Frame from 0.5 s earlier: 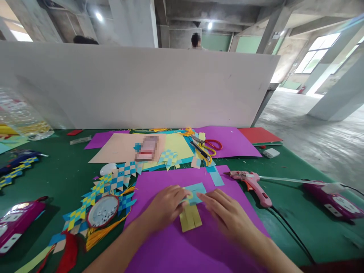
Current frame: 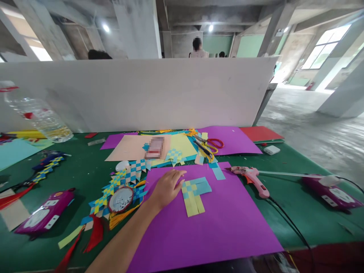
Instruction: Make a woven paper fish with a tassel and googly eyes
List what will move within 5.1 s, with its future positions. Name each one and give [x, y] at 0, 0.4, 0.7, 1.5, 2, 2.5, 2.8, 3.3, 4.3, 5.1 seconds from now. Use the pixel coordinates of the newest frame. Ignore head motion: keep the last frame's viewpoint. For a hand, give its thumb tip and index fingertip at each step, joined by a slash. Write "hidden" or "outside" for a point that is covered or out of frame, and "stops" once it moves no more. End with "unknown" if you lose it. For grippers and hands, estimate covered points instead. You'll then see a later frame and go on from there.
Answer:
pink hot glue gun: [252, 177] [252, 177] [252, 177] [252, 177] [252, 177] [252, 177] [252, 177] [252, 177] [261, 163] [224, 165]
left hand: [182, 180]/[187, 174] [194, 191]/[191, 176] [198, 199]/[195, 181] [196, 196]/[196, 175] [196, 197]/[196, 174] [194, 195]/[194, 182] [194, 195]/[191, 183] [191, 185]/[192, 181] [189, 185]/[193, 181] [188, 186]/[190, 182]

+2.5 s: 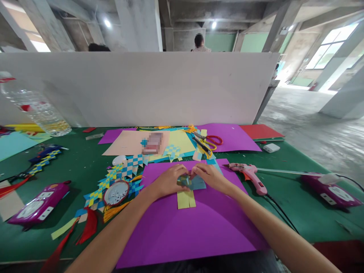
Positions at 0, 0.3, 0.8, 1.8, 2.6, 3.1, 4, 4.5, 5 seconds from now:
pink hot glue gun: [250, 174] [250, 174] [250, 174] [259, 160] [222, 162] [207, 164] [208, 165] [213, 164] [252, 163]
left hand: [190, 190]/[190, 178] [190, 190]/[188, 178] [188, 180]/[189, 177] [185, 180]/[189, 176] [184, 181]/[187, 177] [184, 181]/[186, 177] [184, 180]/[187, 177] [184, 180]/[190, 168] [185, 181]/[188, 180]
right hand: [193, 168]/[192, 178] [193, 168]/[193, 179] [201, 174]/[200, 177] [255, 165]/[264, 166] [223, 171]/[228, 167] [213, 174]/[215, 171] [216, 174]/[214, 168] [216, 172]/[220, 167] [247, 168]/[258, 169]

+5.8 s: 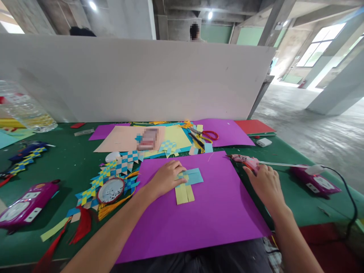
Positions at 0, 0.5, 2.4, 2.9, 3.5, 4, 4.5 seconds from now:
blue and yellow woven paper piece: [186, 184] [186, 187] [173, 186] stops
light blue paper strip: [209, 148] [209, 148] [209, 148] [209, 148] [206, 147] [203, 146] [199, 144]
left hand: [187, 180]/[187, 172] [187, 182]/[186, 164] [170, 176]/[171, 160] [170, 176]/[172, 160] [172, 179]/[171, 162] [172, 179]/[171, 162] [177, 166]/[174, 151]

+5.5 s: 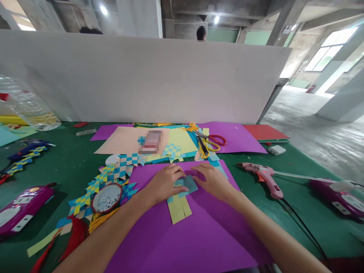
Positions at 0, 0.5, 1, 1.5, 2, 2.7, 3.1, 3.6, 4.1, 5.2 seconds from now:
blue and yellow woven paper piece: [180, 196] [179, 197] [179, 198] [179, 198] [182, 193] [184, 186] [185, 189] stops
left hand: [190, 192]/[187, 179] [188, 193]/[184, 175] [187, 193]/[184, 174] [187, 194]/[184, 175] [188, 182]/[187, 176] [188, 176]/[185, 169] [189, 177]/[186, 173] [187, 175]/[186, 173] [186, 173]/[185, 176] [187, 173]/[183, 178]
right hand: [195, 177]/[190, 172] [193, 183]/[190, 177] [190, 182]/[189, 181] [192, 183]/[188, 180] [187, 185]/[188, 181] [192, 172]/[201, 176] [191, 173]/[195, 178] [191, 173]/[197, 179] [191, 173]/[197, 179] [192, 174]/[201, 182]

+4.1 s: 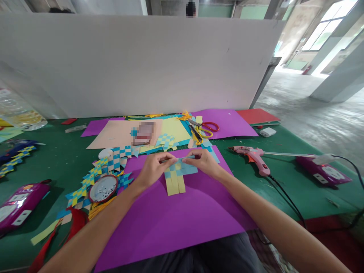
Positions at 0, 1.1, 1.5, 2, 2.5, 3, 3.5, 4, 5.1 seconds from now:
blue and yellow woven paper piece: [177, 173] [175, 175] [174, 163] [182, 159] [158, 141] [159, 141] [164, 146] [165, 146] [151, 140]
scissors with red and yellow handles: [204, 127] [204, 127] [204, 127] [204, 127] [204, 127] [204, 127] [204, 128] [202, 128] [191, 166]
left hand: [177, 159]/[176, 162] [177, 159]/[175, 165] [169, 150]/[167, 154] [175, 155]/[171, 158] [153, 140]/[152, 144] [155, 144]/[156, 140] [162, 148]/[163, 144] [162, 148]/[163, 142] [149, 143]/[147, 138]
right hand: [181, 159]/[188, 164] [182, 160]/[192, 167] [205, 135]/[202, 143] [184, 156]/[195, 163] [186, 157]/[188, 164] [199, 134]/[198, 139] [191, 135]/[194, 132] [201, 128]/[204, 124] [191, 136]/[195, 133]

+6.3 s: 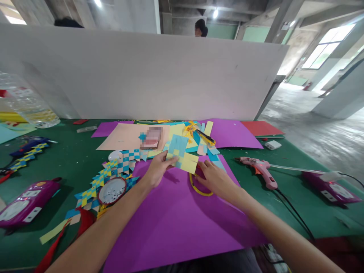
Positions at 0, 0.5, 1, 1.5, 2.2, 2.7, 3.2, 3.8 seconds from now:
blue and yellow woven paper piece: [180, 155] [184, 160] [186, 165] [185, 165] [188, 166] [189, 172] stops
scissors with red and yellow handles: [201, 179] [210, 171] [220, 174] [225, 184] [221, 184] [219, 186] [219, 185] [216, 189]
left hand: [180, 157]/[179, 153] [183, 159]/[181, 162] [182, 165]/[181, 166] [183, 162]/[181, 164] [185, 164]/[182, 167] [188, 166]/[186, 169] [186, 163]/[183, 171] [187, 163]/[179, 173]
right hand: [197, 176]/[198, 167] [206, 170]/[205, 159] [210, 184]/[211, 165] [216, 195]/[214, 177] [210, 189]/[209, 183] [205, 191]/[205, 184] [208, 188]/[212, 190] [204, 189]/[209, 192]

